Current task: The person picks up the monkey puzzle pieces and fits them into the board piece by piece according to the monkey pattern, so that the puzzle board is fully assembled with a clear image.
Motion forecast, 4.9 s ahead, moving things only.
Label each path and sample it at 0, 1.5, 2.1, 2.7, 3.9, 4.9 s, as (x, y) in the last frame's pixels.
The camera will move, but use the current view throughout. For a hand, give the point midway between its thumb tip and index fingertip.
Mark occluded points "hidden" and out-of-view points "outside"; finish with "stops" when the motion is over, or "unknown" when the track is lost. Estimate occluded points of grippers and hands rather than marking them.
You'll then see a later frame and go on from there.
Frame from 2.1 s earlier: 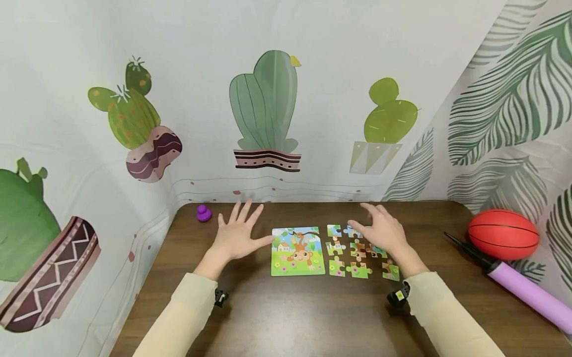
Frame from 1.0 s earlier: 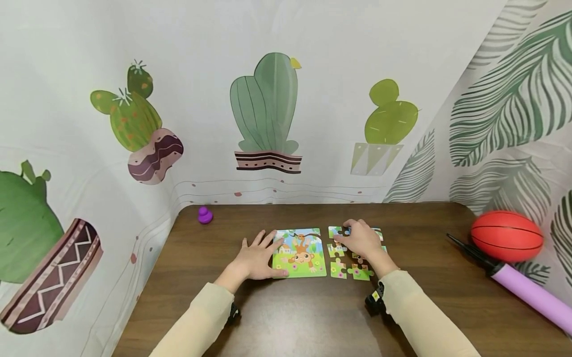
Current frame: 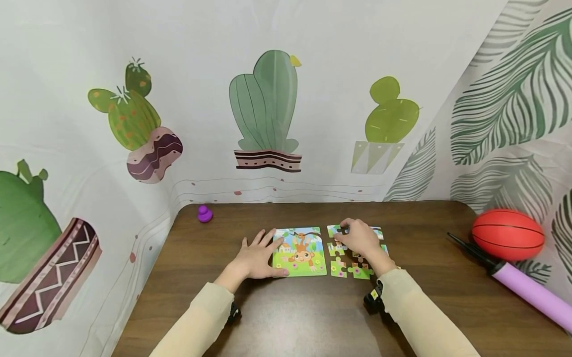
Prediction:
green leaf corner puzzle piece: (334, 231) (334, 229) (329, 234) (305, 238) (283, 238) (282, 236)
right hand: (338, 231) (335, 230) (334, 230) (311, 238) (290, 243) (343, 230)

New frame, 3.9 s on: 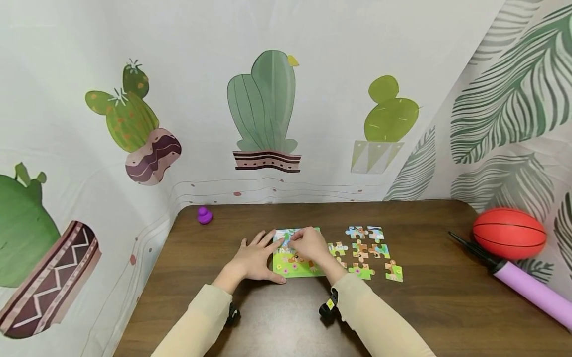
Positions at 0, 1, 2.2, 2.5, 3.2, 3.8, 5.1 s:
right hand: (290, 244) (343, 230) (360, 232) stops

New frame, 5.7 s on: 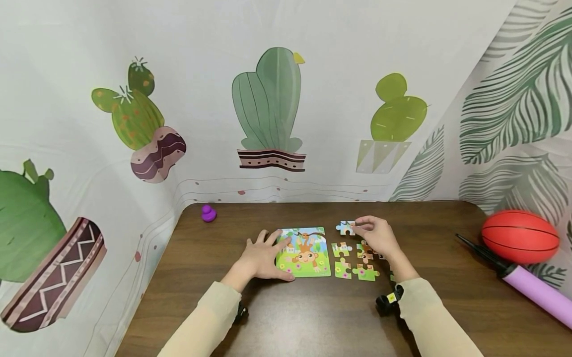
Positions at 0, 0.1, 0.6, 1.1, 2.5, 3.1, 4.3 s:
blue branch edge puzzle piece: (347, 228) (344, 228) (327, 233) (307, 237) (300, 237) stops
right hand: (356, 226) (353, 227) (335, 230) (315, 235) (307, 233) stops

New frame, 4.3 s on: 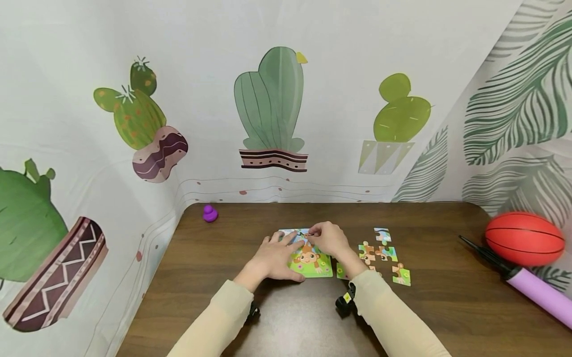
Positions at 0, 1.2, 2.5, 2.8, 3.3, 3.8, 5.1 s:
blue sky corner puzzle piece: (382, 234) (382, 234) (382, 234) (382, 234) (385, 234) (380, 226) (319, 237)
right hand: (308, 236) (385, 233) (387, 231) (390, 232) (393, 232) (387, 223) (325, 231)

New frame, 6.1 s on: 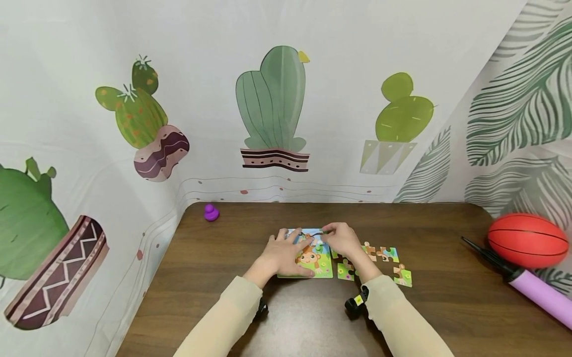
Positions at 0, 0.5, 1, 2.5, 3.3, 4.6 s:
right hand: (322, 234) (322, 234) (323, 234) (314, 238) (313, 239) (338, 247)

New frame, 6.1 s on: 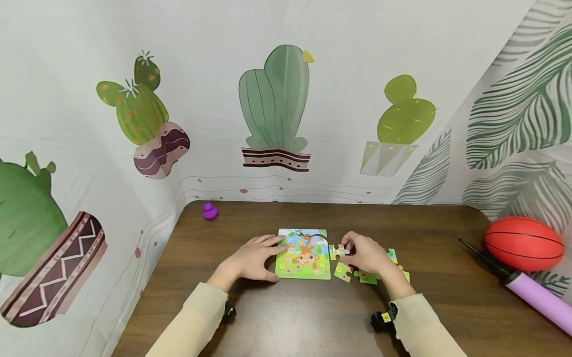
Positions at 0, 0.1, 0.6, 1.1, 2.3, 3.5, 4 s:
white fence edge puzzle piece: (339, 252) (339, 252) (338, 251) (338, 252) (316, 251) (290, 252) (290, 253)
right hand: (343, 254) (343, 254) (342, 252) (344, 251) (324, 250) (298, 251) (296, 254)

